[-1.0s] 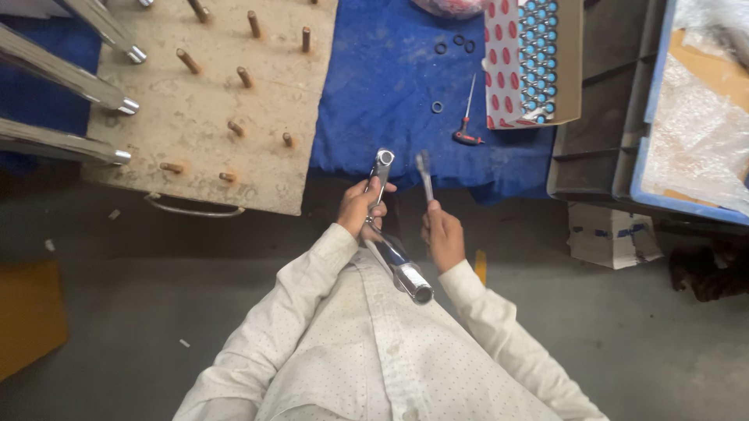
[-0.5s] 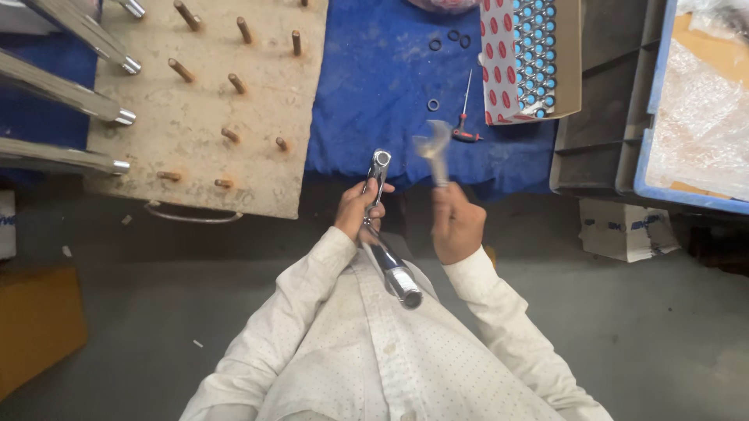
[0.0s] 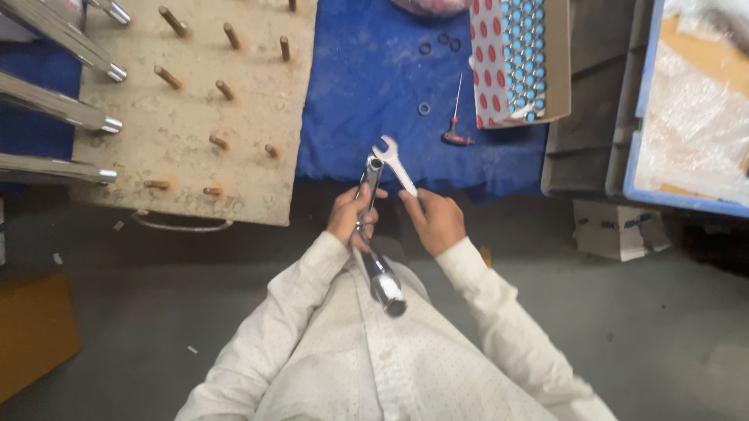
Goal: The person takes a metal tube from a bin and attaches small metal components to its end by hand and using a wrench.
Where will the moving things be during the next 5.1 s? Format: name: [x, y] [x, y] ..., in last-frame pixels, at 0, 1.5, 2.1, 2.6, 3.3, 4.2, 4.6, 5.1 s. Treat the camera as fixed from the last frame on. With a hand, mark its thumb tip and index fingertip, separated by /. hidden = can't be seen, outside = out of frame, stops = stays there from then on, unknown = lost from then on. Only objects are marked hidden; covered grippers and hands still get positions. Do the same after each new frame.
chrome faucet tube: [367, 251] [372, 263] [380, 266] [367, 263] [361, 270] [362, 252] [364, 252] [362, 245]
silver open-end wrench: [407, 184] [394, 202] [378, 206] [423, 172] [406, 121] [417, 153] [406, 166] [406, 161]
right hand: [404, 194]/[410, 200] [394, 200]/[398, 219] [376, 205]/[367, 222] [407, 172]/[416, 173] [385, 150]/[390, 138] [391, 156]/[397, 155] [387, 160]/[394, 169] [392, 155]/[398, 161]

